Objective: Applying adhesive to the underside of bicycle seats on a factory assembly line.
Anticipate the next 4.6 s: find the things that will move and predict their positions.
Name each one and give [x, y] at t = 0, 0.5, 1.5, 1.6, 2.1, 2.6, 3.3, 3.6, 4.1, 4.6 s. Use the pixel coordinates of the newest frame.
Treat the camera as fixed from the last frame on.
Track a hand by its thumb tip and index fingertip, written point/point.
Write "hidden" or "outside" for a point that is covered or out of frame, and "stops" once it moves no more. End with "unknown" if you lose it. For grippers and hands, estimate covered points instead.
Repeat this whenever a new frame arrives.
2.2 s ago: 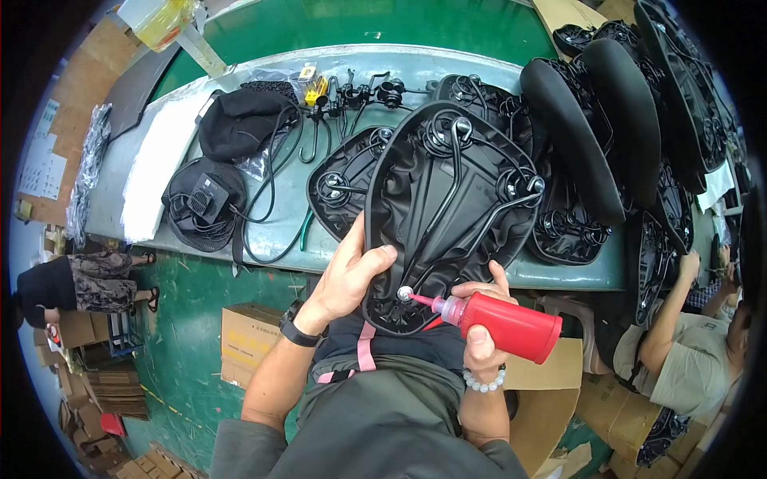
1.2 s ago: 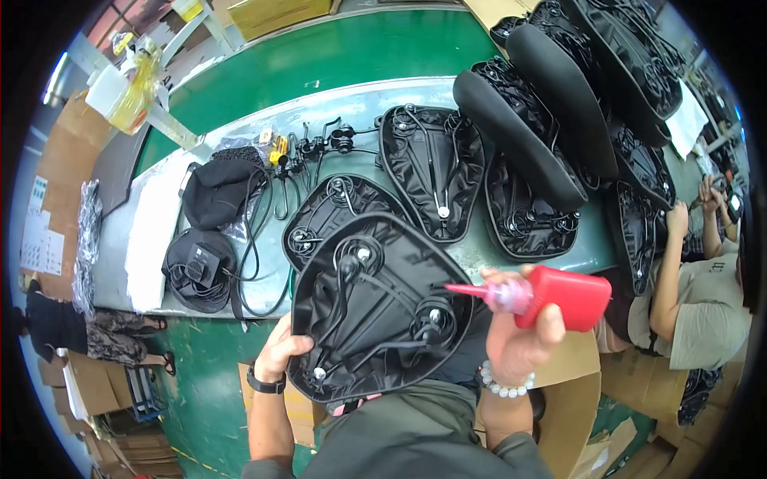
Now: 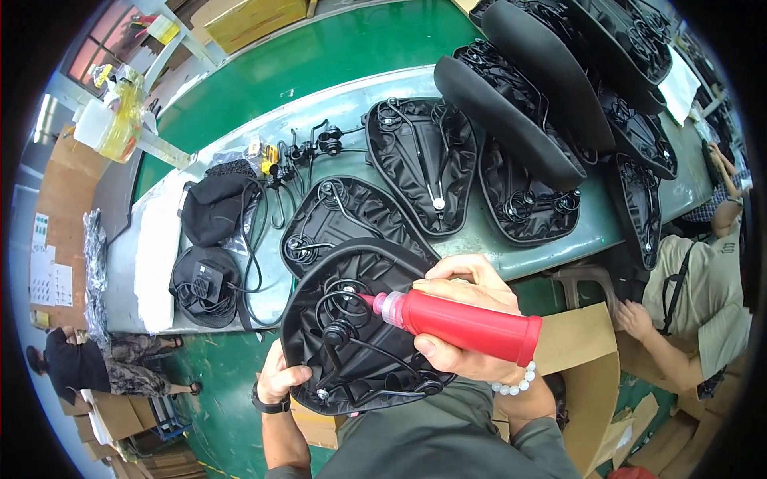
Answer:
red adhesive squeeze bottle: [463, 325] [472, 326] [535, 313] [533, 317] [525, 322] [555, 265] [496, 253] [484, 254] [433, 315] [443, 298]
black bicycle seat: [366, 326] [367, 324] [365, 320] [365, 321] [367, 320] [303, 256] [222, 94] [275, 48] stops
black bicycle seat: [345, 218] [345, 218] [345, 218] [345, 218] [345, 218] [345, 218] [345, 218] [345, 218] [345, 218] [327, 268]
left hand: [307, 375]/[317, 331] [310, 373]/[319, 326] [298, 367]/[303, 327] [296, 369]/[303, 330] [300, 374]/[296, 318] [260, 318]/[266, 284] [231, 94]/[212, 99] [239, 198]/[227, 184] [320, 293]/[295, 273] [305, 279]/[299, 257]
right hand: [416, 340]/[419, 292] [426, 339]/[433, 290] [495, 337]/[493, 304] [492, 346]/[489, 312] [485, 347]/[487, 318] [563, 272]/[531, 255] [496, 273]/[470, 257] [482, 274]/[457, 260] [426, 321]/[409, 301] [420, 316]/[421, 286]

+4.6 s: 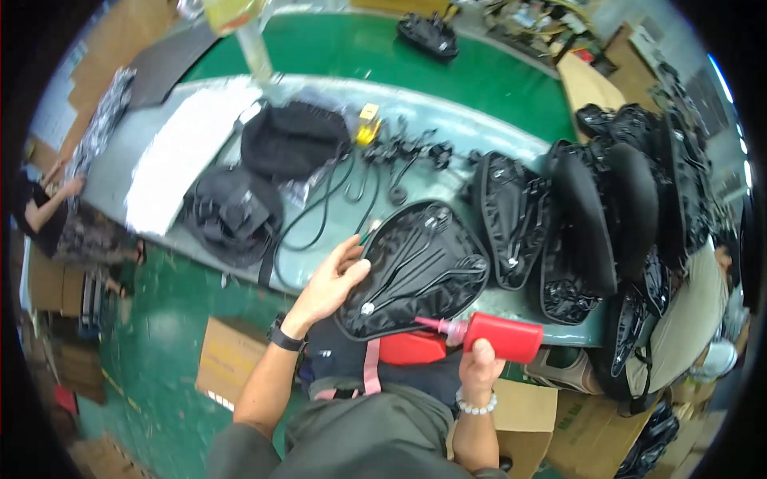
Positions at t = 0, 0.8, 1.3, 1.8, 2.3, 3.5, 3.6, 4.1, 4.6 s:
red adhesive squeeze bottle: [496, 336] [440, 332] [540, 325] [486, 270] [474, 272] [538, 304] [531, 320] [505, 308] [503, 309]
black bicycle seat: [413, 269] [408, 265] [413, 273] [423, 276] [410, 275] [386, 289] [384, 278] [366, 64] [429, 66]
left hand: [366, 265]/[357, 238] [364, 295]/[360, 264] [337, 288]/[340, 260] [357, 254]/[349, 234] [357, 255]/[350, 236] [338, 280]/[336, 267] [338, 265]/[332, 241] [370, 39]/[363, 45] [530, 220]/[515, 178]
right hand: [475, 344]/[476, 319] [406, 333]/[413, 315] [536, 327]/[518, 303] [466, 266]/[464, 254] [453, 267]/[456, 253] [541, 307]/[519, 301] [534, 328]/[510, 320] [510, 320]/[484, 308] [506, 320]/[485, 304]

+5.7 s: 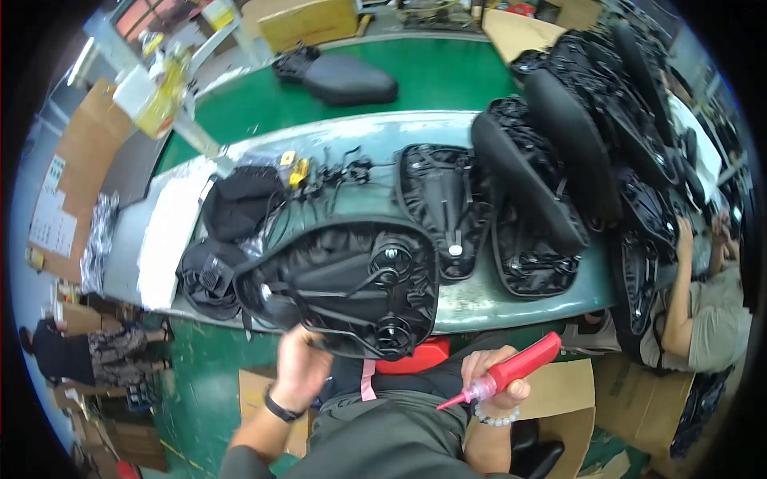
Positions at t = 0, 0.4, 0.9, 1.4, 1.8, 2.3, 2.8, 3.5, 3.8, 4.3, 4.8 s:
red adhesive squeeze bottle: [518, 365] [447, 338] [425, 328] [368, 352] [362, 353] [465, 345] [417, 292] [424, 300] [442, 311] [440, 310] [471, 306]
black bicycle seat: [342, 285] [365, 299] [365, 299] [363, 298] [362, 299] [346, 307] [348, 298] [350, 298] [353, 295] [356, 298] [340, 304]
green-handled cutting pliers: [315, 277] [315, 277] [313, 260] [306, 262] stops
left hand: [317, 333]/[323, 312] [370, 380]/[377, 369] [301, 283]/[298, 273] [296, 316]/[304, 304] [295, 316]/[303, 304] [283, 317]/[286, 304] [342, 334]/[315, 290] [341, 333]/[313, 287] [341, 331]/[313, 285] [340, 333]/[312, 286] [252, 309]/[249, 291]
right hand: [516, 388]/[486, 365] [432, 357]/[423, 324] [408, 341]/[409, 310] [336, 356]/[349, 334] [332, 356]/[345, 331] [450, 356]/[450, 319] [391, 291]/[392, 278] [396, 301]/[397, 289] [414, 316]/[415, 307] [413, 316]/[416, 311] [459, 307]/[451, 300]

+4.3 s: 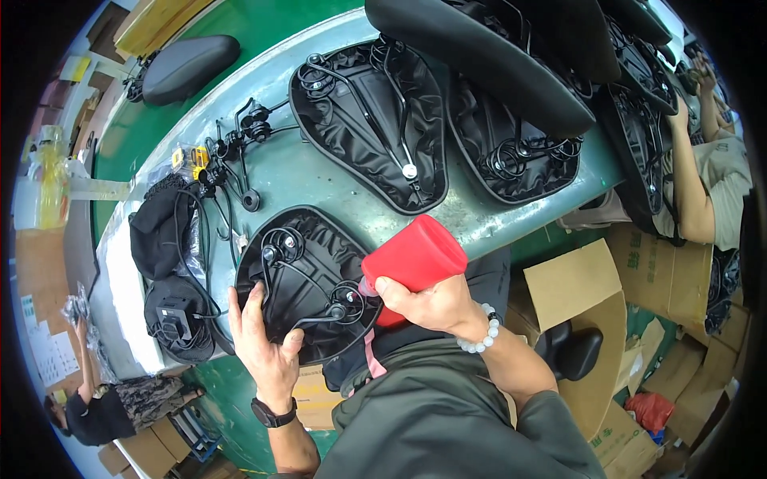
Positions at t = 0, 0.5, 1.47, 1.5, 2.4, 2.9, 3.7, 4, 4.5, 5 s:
red adhesive squeeze bottle: [413, 259] [454, 237] [455, 258] [456, 256] [534, 253] [484, 272] [389, 287] [359, 326] [379, 338] [363, 345]
black bicycle seat: [304, 285] [301, 286] [234, 16] stops
black bicycle seat: [569, 34] [569, 34] [569, 34] [569, 34] outside [315, 249] [328, 264] [334, 274] [312, 274] [305, 282]
left hand: [308, 332]/[255, 289] [217, 340]/[209, 319] [232, 87]/[243, 79] [283, 103]/[280, 93] [165, 7]/outside [255, 211]/[272, 211] [317, 346]/[261, 296] [314, 352]/[260, 296] [330, 350]/[264, 299] [330, 351]/[267, 304]
right hand: [382, 282]/[384, 271] [438, 244]/[424, 236] [454, 268]/[423, 262] [456, 266]/[425, 260] [534, 266]/[506, 243] [484, 290]/[434, 280] [351, 314]/[340, 289] [323, 352]/[315, 326] [338, 345]/[344, 322] [328, 349]/[328, 325]

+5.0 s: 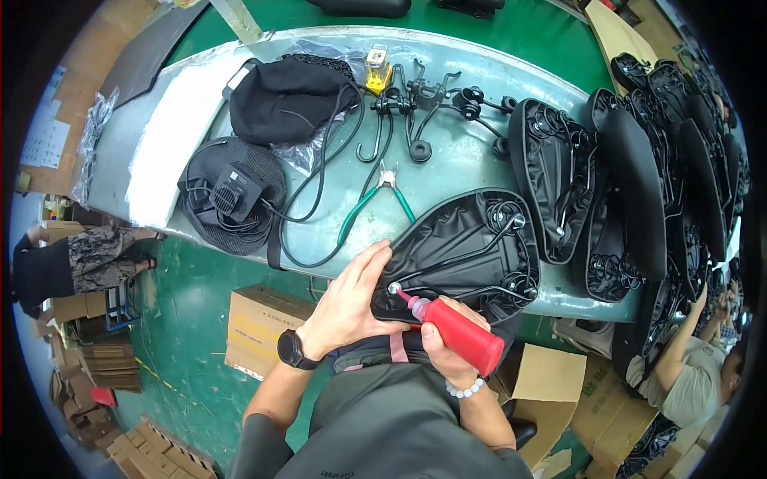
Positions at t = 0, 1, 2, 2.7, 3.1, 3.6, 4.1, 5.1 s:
red adhesive squeeze bottle: [459, 334] [549, 284] [552, 305] [553, 297] [536, 297] [552, 315] [594, 363] [484, 318]
black bicycle seat: [461, 257] [441, 259] [437, 254] [411, 248] [389, 103] [498, 9] stops
black bicycle seat: [632, 189] [632, 189] [632, 189] [632, 189] [632, 189] [632, 189] [603, 190] [447, 234]
left hand: [400, 323]/[390, 249] [435, 299]/[417, 234] [438, 296]/[410, 233] [329, 267]/[319, 235] [310, 173]/[295, 135] [600, 164]/[570, 136] [575, 172]/[566, 171] [393, 242]/[391, 215]
right hand: [419, 323]/[435, 302] [529, 269]/[527, 260] [532, 301]/[531, 294] [548, 298]/[534, 286] [539, 304]/[520, 289] [550, 321]/[532, 308] [599, 378]/[578, 355] [444, 319]/[451, 301]

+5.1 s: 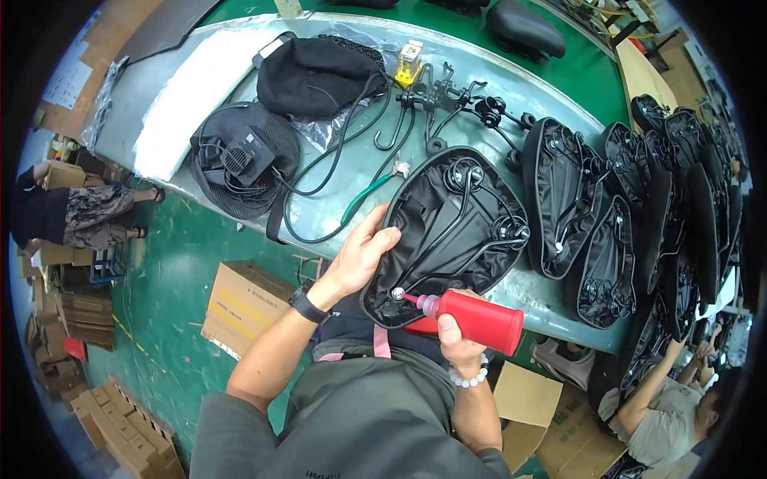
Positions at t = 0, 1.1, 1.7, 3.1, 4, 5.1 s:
red adhesive squeeze bottle: [476, 320] [536, 277] [505, 251] [537, 284] [543, 317] [499, 322]
black bicycle seat: [449, 234] [418, 246] [400, 244] [380, 243] [563, 43] [563, 43]
black bicycle seat: [560, 194] [560, 194] [560, 194] [560, 194] [591, 205] [518, 261]
left hand: [396, 231]/[398, 206] [412, 288]/[398, 226] [409, 280]/[394, 225] [311, 290]/[310, 250] [532, 214]/[507, 167] [453, 243]/[457, 211]
right hand: [436, 314]/[445, 298] [517, 262]/[511, 252] [483, 241]/[489, 224] [533, 288]/[516, 270] [543, 321]/[521, 304] [467, 309]/[474, 299]

